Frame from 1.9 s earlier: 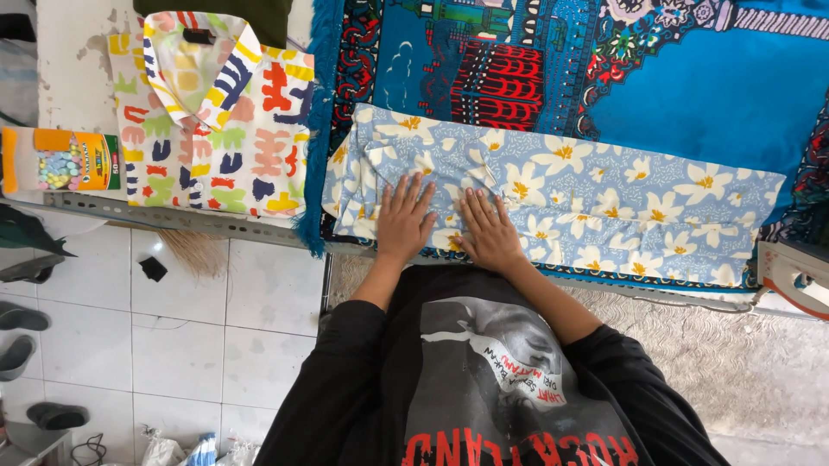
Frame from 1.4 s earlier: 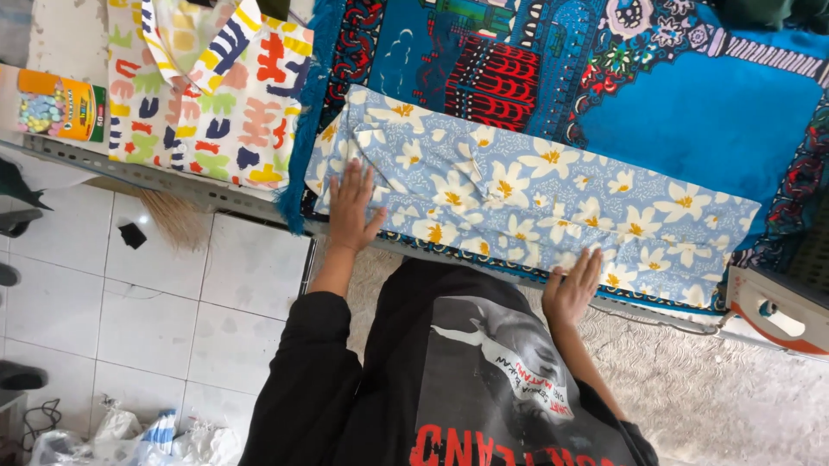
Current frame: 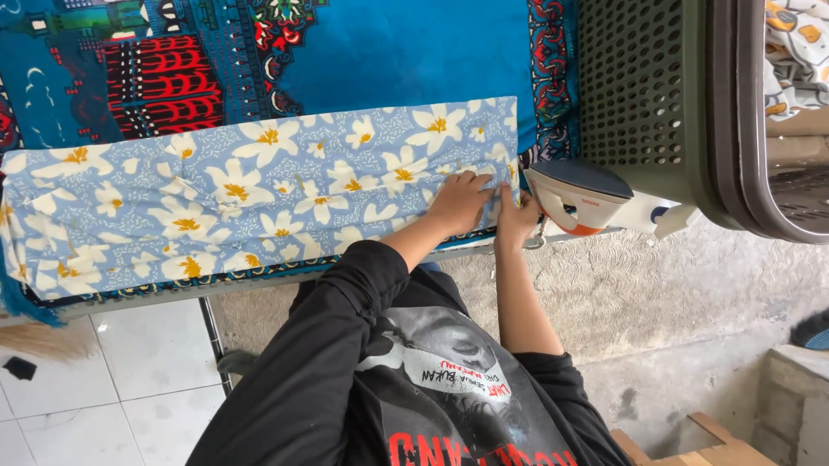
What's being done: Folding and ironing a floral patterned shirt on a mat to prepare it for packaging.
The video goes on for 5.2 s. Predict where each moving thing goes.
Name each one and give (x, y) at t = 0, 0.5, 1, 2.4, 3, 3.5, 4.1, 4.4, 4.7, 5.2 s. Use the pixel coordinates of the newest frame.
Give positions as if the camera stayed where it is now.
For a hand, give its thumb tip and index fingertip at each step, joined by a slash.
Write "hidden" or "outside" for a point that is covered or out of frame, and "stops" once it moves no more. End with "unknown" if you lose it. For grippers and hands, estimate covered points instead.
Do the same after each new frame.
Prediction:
light blue floral shirt: (266, 194) (260, 198) (185, 211) (198, 212) (198, 214) (199, 222) (195, 223) (191, 220) stops
left hand: (481, 204)/(489, 192) (456, 178)/(465, 171) (216, 234)/(233, 234) (154, 160)/(149, 150) (211, 166)/(196, 157) (166, 170)/(171, 172) (217, 193)/(214, 195) (262, 238)/(251, 218) (248, 222)/(243, 217) (202, 225)/(198, 225)
right hand: (504, 184)/(514, 191) (444, 189)/(449, 178) (201, 279)/(194, 270) (194, 284)/(188, 276) (249, 194)/(247, 182) (323, 144)/(332, 139) (251, 209)/(269, 202) (271, 211)/(275, 209) (278, 223)/(283, 212) (302, 256)/(310, 222)

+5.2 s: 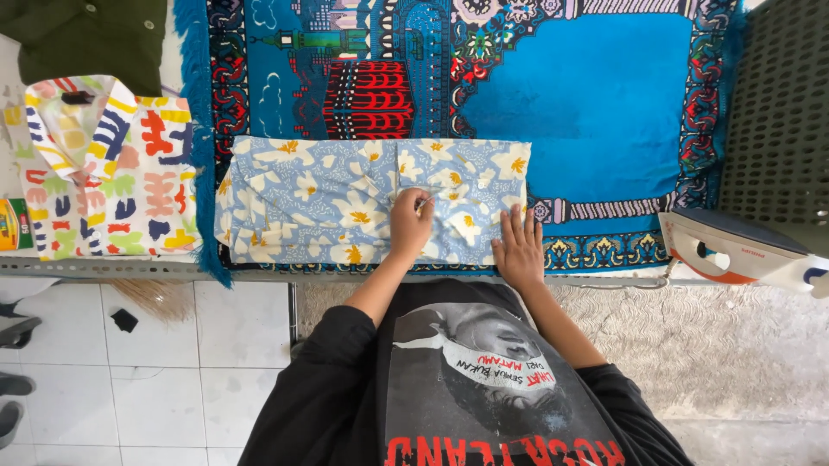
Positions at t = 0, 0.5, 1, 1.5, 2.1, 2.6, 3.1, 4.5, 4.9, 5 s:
light blue floral shirt: (373, 202) (371, 202) (379, 196) (376, 201) (377, 189) (376, 190) (379, 185) (376, 189) (377, 205) (377, 205)
left hand: (433, 200)/(428, 199) (408, 193)/(405, 192) (425, 200)/(411, 171) (403, 255)/(394, 246) (420, 257)/(411, 253) (405, 249)/(395, 249) (398, 255)/(397, 257) (410, 194)/(405, 195) (422, 200)/(419, 178) (433, 206)/(426, 177)
right hand: (494, 239)/(504, 211) (491, 244)/(499, 213) (478, 262)/(476, 231) (455, 233)/(447, 216) (412, 201)/(409, 196) (396, 179)/(388, 172) (410, 184)/(409, 178) (412, 161)/(404, 156) (513, 160)/(527, 145) (500, 171)/(505, 143)

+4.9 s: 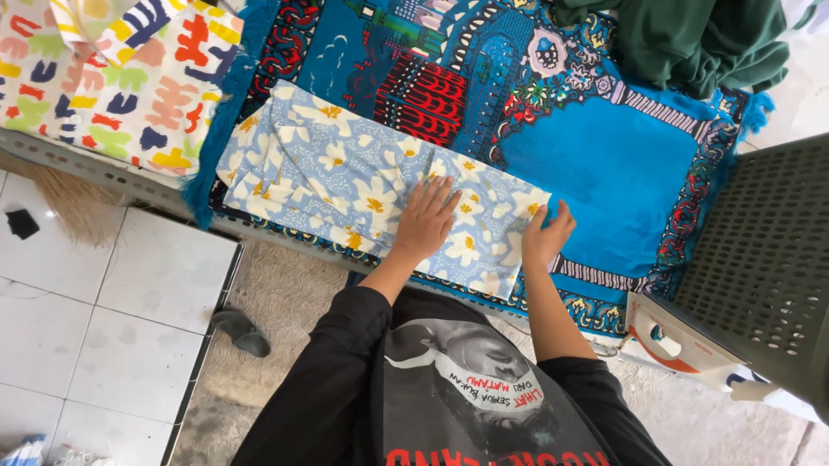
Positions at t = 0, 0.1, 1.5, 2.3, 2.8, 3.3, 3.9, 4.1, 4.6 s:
white spray bottle: (728, 378) (728, 378) (728, 378) (743, 404) (655, 438) (515, 359) (474, 373) (477, 390) (492, 355)
left hand: (452, 213)/(458, 191) (457, 221)/(462, 192) (462, 276)/(466, 240) (411, 281)/(412, 254) (417, 291)/(429, 269) (439, 246)/(460, 229) (444, 225)/(453, 196) (421, 237)/(428, 208) (353, 251)/(356, 223)
right hand: (542, 207)/(560, 199) (526, 212)/(541, 189) (532, 342)/(550, 326) (717, 390)/(777, 408) (656, 432)/(691, 433) (502, 342)/(511, 327) (459, 361)/(462, 353) (460, 375)/(466, 366) (480, 337)/(485, 329)

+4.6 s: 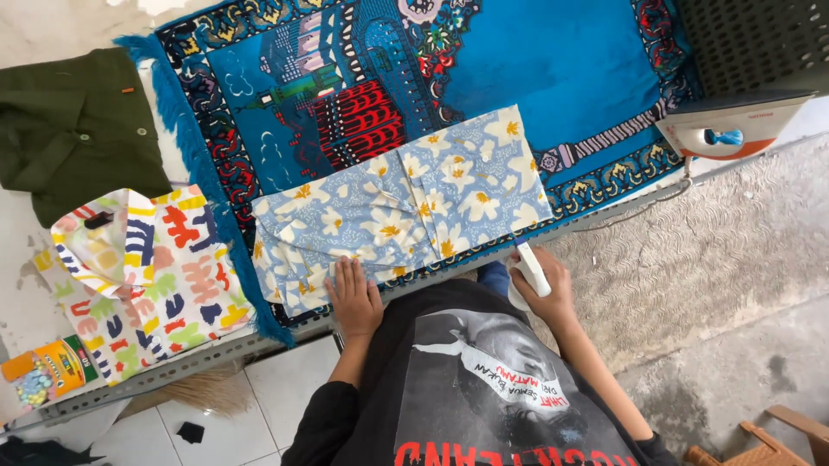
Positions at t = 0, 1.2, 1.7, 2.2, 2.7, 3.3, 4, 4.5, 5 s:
white and orange iron: (728, 128) (728, 128) (728, 128) (703, 128) (514, 210) (502, 216) (526, 188) (498, 211) (439, 208)
white spray bottle: (528, 276) (802, 164) (776, 119) stops
left hand: (372, 279)/(357, 257) (449, 254)/(432, 225) (449, 261)/(434, 238) (410, 265)/(404, 262) (418, 259)/(412, 260) (412, 258)/(410, 259) (415, 260)/(413, 261) (413, 258)/(413, 259) (413, 253)/(415, 254)
right hand: (513, 269)/(511, 259) (805, 159)/outside (787, 127)/outside (690, 156)/(729, 132) (530, 208)/(535, 192) (511, 220)/(523, 202) (535, 182)/(549, 171) (502, 214)/(508, 206) (442, 203)/(450, 200)

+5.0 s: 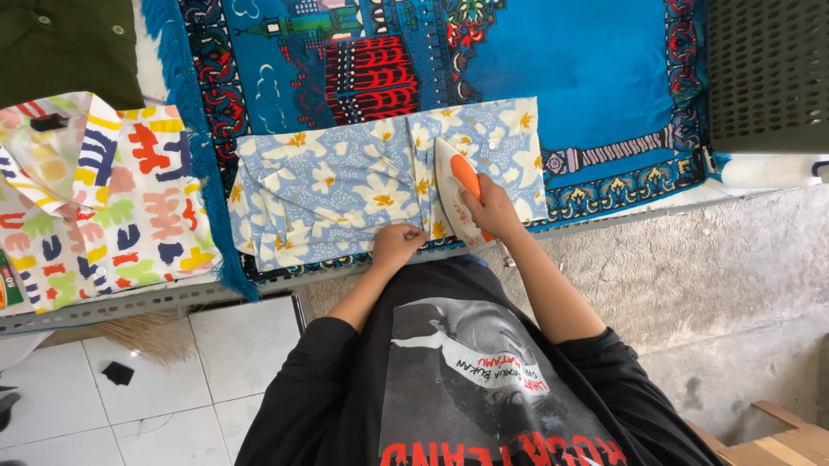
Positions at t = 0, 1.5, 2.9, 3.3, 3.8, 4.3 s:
white and orange iron: (462, 193) (504, 197) (510, 207) (457, 181) (546, 154) (489, 128)
left hand: (423, 233)/(423, 234) (419, 225)/(409, 245) (420, 222)/(413, 240) (425, 219)/(417, 237) (438, 212)/(425, 235) (432, 222)/(424, 248)
right hand: (465, 189)/(471, 186) (505, 193)/(517, 196) (511, 203)/(521, 208) (454, 177)/(467, 178) (566, 172)/(561, 152) (509, 124)/(487, 113)

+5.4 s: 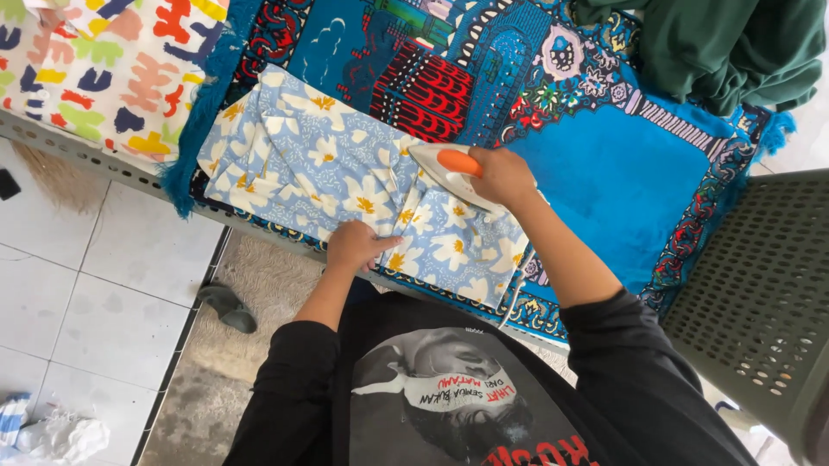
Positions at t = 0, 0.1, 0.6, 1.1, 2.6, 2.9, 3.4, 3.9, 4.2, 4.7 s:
light blue floral shirt: (369, 189) (369, 189) (369, 189) (369, 189) (369, 189) (375, 200) (370, 209) (412, 236) (436, 248) (398, 211)
white and orange iron: (462, 173) (462, 173) (519, 202) (506, 194) (631, 312) stops
left hand: (397, 240)/(375, 258) (397, 240)/(375, 258) (397, 239)/(375, 259) (395, 241)/(370, 258) (429, 236)/(432, 202) (426, 239)/(426, 201) (421, 240)/(421, 202) (457, 261)/(460, 224) (491, 249)/(500, 226) (376, 186)/(383, 174)
right hand: (476, 180)/(470, 160) (477, 180)/(469, 160) (537, 210)/(529, 193) (520, 202)/(518, 185) (552, 306)/(572, 316) (505, 255)/(515, 263) (508, 252)/(511, 249) (568, 290)/(561, 282) (569, 289)/(561, 280) (403, 253)/(418, 230)

